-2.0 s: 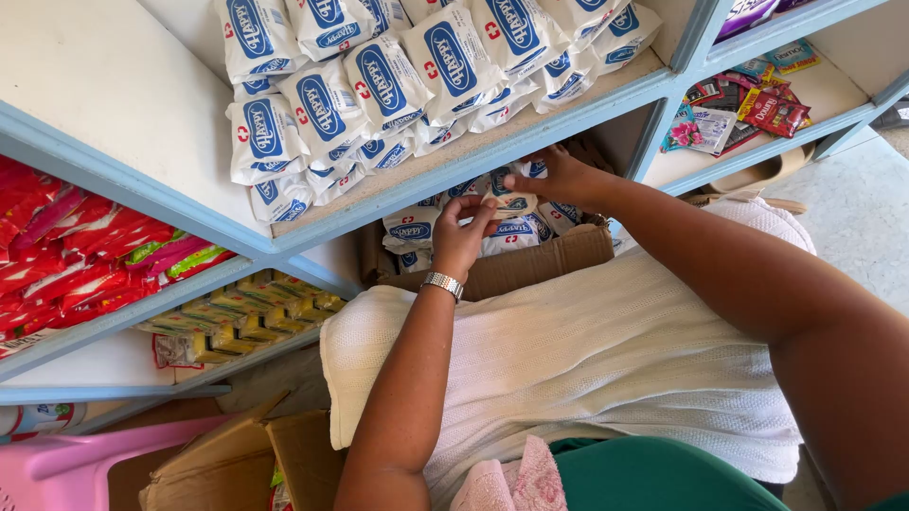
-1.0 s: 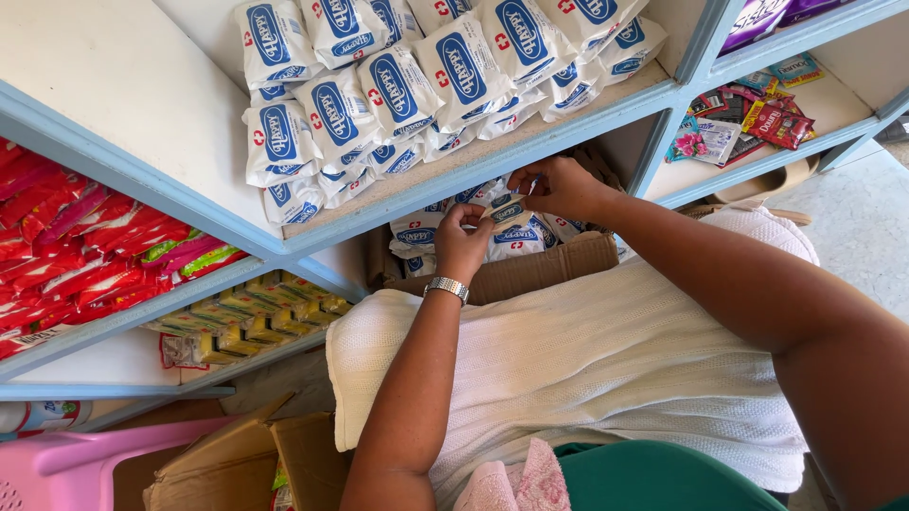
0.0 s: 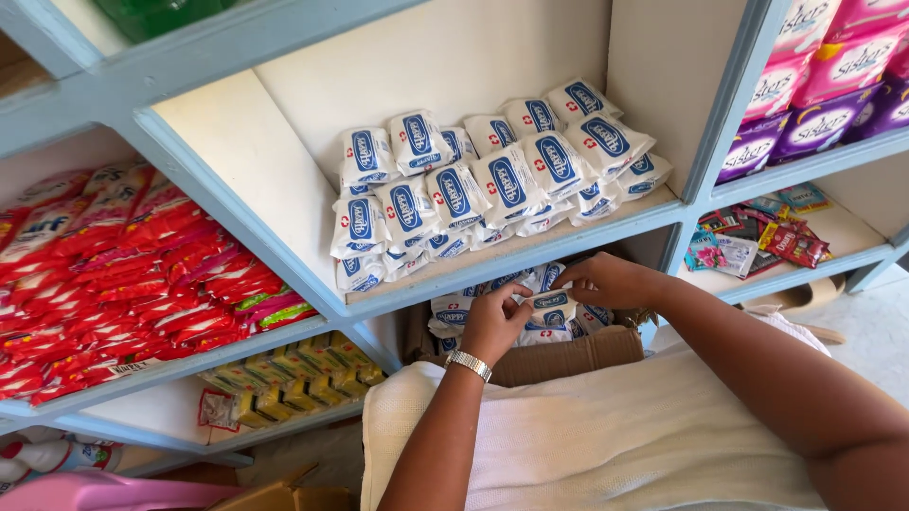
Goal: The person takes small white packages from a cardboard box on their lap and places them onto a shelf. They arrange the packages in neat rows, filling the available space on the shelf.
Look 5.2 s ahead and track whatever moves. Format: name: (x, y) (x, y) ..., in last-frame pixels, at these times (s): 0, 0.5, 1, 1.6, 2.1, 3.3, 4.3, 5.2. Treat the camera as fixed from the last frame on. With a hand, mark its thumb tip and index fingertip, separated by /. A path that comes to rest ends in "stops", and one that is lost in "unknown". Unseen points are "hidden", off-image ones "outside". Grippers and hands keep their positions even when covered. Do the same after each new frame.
white Happy packet with blue label: (550, 305) (552, 286) (533, 201) (480, 123) (468, 108) hidden hidden (480, 115)
white Happy packet with blue label: (547, 336) (547, 336) (547, 336) (547, 336) (547, 336) (545, 308) (537, 306) (538, 282)
left hand: (533, 305)/(530, 298) (532, 289)/(530, 285) (516, 223)/(513, 217) (479, 165)/(475, 145) (473, 148)/(463, 128) (525, 322)/(521, 311) (506, 294)/(510, 282) (509, 289)/(515, 278)
right hand: (574, 295)/(555, 290) (572, 289)/(562, 278) (574, 203)/(557, 192) (511, 151)/(503, 132) (494, 124)/(488, 119) (564, 322)/(548, 299) (560, 296)/(532, 267) (553, 286)/(537, 262)

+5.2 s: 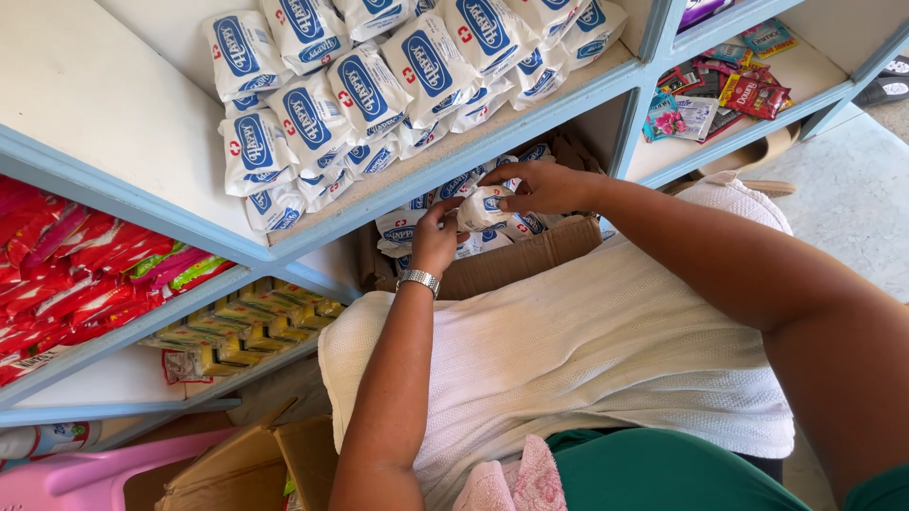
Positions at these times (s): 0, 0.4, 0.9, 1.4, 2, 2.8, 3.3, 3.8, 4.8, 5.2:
white Happy packet with blue label: (483, 209) (495, 194) (488, 202) (485, 199) (482, 202) (493, 204) (505, 215) (489, 76) outside outside
left hand: (458, 215)/(464, 201) (486, 206)/(477, 200) (469, 210)/(467, 202) (466, 209)/(467, 196) (468, 210)/(458, 209) (483, 218)/(474, 207) (479, 217)/(483, 204) (447, 86)/(456, 66) (425, 10)/outside (418, 18)/outside
right hand: (501, 211)/(481, 184) (504, 205)/(490, 181) (511, 195)/(501, 177) (510, 191)/(495, 180) (510, 190)/(498, 180) (513, 191)/(506, 187) (530, 195)/(518, 192) (540, 37)/(517, 28) outside outside

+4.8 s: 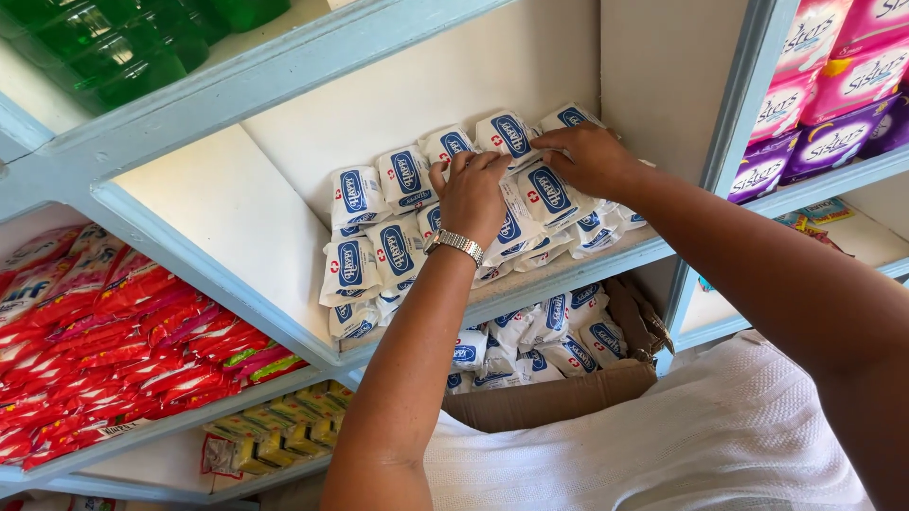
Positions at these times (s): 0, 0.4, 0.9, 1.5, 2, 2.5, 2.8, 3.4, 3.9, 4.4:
white Happy packet with blue label: (467, 351) (467, 351) (467, 352) (467, 353) (470, 357) (497, 340) (509, 355) (529, 358) (537, 357) (545, 350)
left hand: (491, 183)/(510, 161) (484, 186)/(503, 154) (518, 315)/(544, 306) (449, 351)/(447, 327) (471, 360)/(454, 348) (497, 337)/(477, 342) (509, 343)/(505, 344) (518, 361)/(513, 351) (514, 348)/(512, 345) (517, 350)/(518, 345)
right hand: (544, 158)/(535, 147) (535, 168)/(526, 145) (541, 275)/(521, 260) (561, 361)/(543, 359) (557, 360)/(539, 356) (538, 363)/(511, 335) (535, 377)/(516, 359) (551, 350)/(540, 349) (561, 351)/(556, 346) (564, 345)/(557, 333)

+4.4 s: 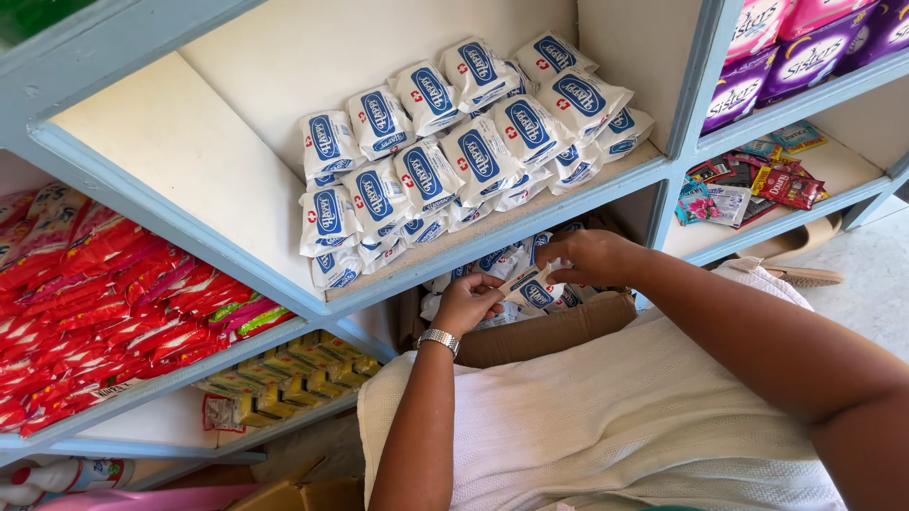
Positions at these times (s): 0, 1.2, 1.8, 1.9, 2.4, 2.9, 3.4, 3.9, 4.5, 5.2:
white Happy packet with blue label: (531, 290) (570, 228) (580, 45) (572, 45) (552, 28) (553, 14) hidden hidden hidden hidden
left hand: (503, 292)/(503, 287) (533, 235)/(536, 221) (551, 99)/(560, 70) (551, 100)/(561, 77) (549, 79)/(550, 57) (540, 63)/(545, 26) (542, 258)/(554, 250) (489, 278)/(486, 272) (498, 280)/(487, 254) (494, 261)/(478, 258)
right hand: (550, 283)/(543, 272) (614, 210)/(590, 200) (615, 93)/(604, 68) (605, 93)/(597, 68) (577, 64)/(572, 41) (572, 58)/(567, 23) (557, 218)/(535, 205) (553, 306)/(529, 288) (539, 286)/(519, 272) (540, 280)/(513, 275)

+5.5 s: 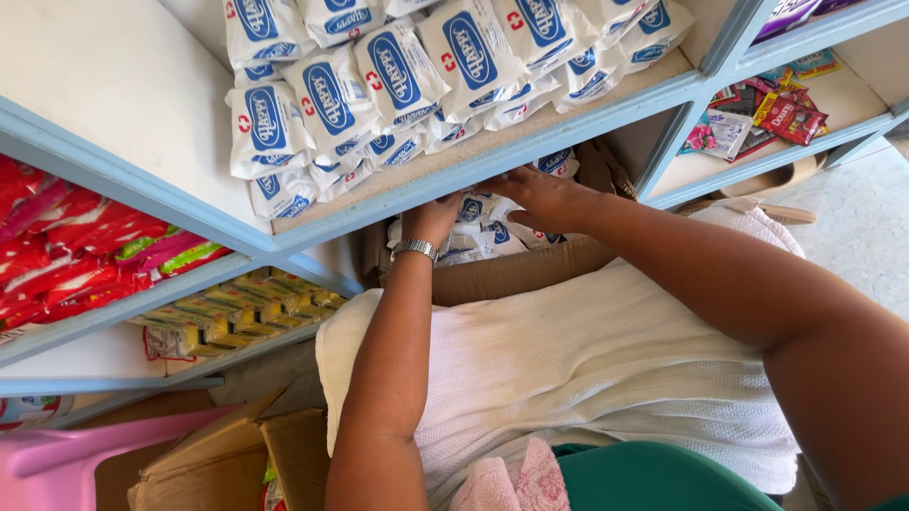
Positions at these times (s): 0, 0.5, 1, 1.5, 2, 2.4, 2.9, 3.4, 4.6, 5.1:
white Happy packet with blue label: (473, 209) (484, 199) (486, 196) (495, 197) (495, 198) (513, 200) (540, 199) (602, 191) outside outside
left hand: (461, 190)/(446, 181) (467, 190)/(457, 189) (483, 209)/(472, 197) (485, 200)/(478, 192) (481, 200)/(472, 191) (500, 205)/(495, 198) (523, 205)/(525, 192) (574, 212)/(578, 183) outside outside
right hand: (510, 224)/(478, 190) (515, 216)/(491, 194) (506, 202)/(498, 194) (514, 203)/(504, 193) (517, 202)/(512, 181) (539, 197)/(525, 183) (569, 187)/(556, 183) (633, 199)/(619, 177) outside outside

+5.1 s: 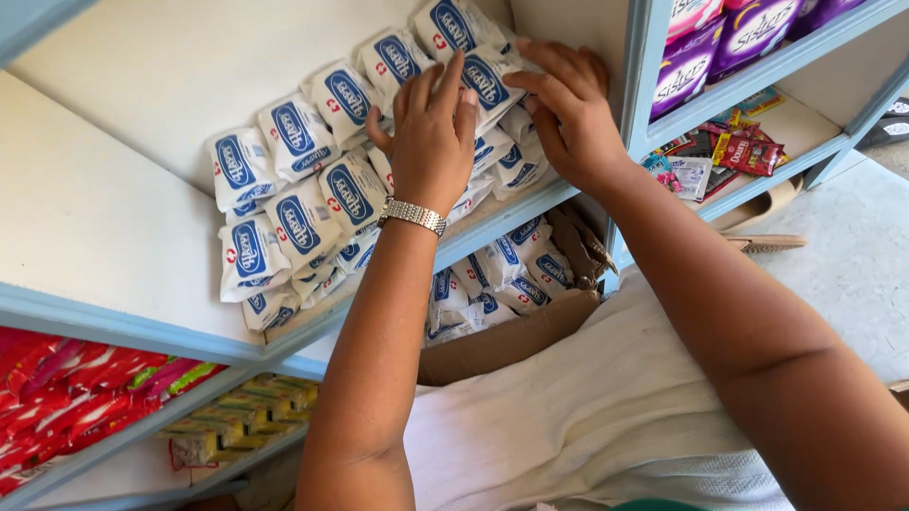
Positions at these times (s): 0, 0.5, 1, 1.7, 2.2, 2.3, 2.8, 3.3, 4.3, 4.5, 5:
white Happy packet with blue label: (483, 84) (469, 105) stops
white Happy packet with blue label: hidden hidden hidden (491, 265) (491, 264) (490, 266) (486, 268) (485, 257) (486, 264) (483, 263) (509, 283)
left hand: (467, 100)/(460, 61) (475, 306)/(483, 314) (399, 340)/(410, 345) (476, 278)/(465, 254) (501, 287)/(477, 268) (497, 292)/(473, 265) (489, 285)/(465, 255) (471, 263)/(472, 255) (489, 280)/(481, 269) (493, 285)/(483, 269) (494, 291)/(492, 283)
right hand: (536, 105)/(511, 82) (472, 277)/(451, 271) (500, 304)/(484, 297) (503, 258)/(492, 232) (505, 271)/(487, 241) (507, 275)/(487, 240) (503, 260)/(495, 244) (501, 254)/(495, 246) (513, 253)/(500, 253) (513, 259)/(497, 260) (522, 265)/(502, 266)

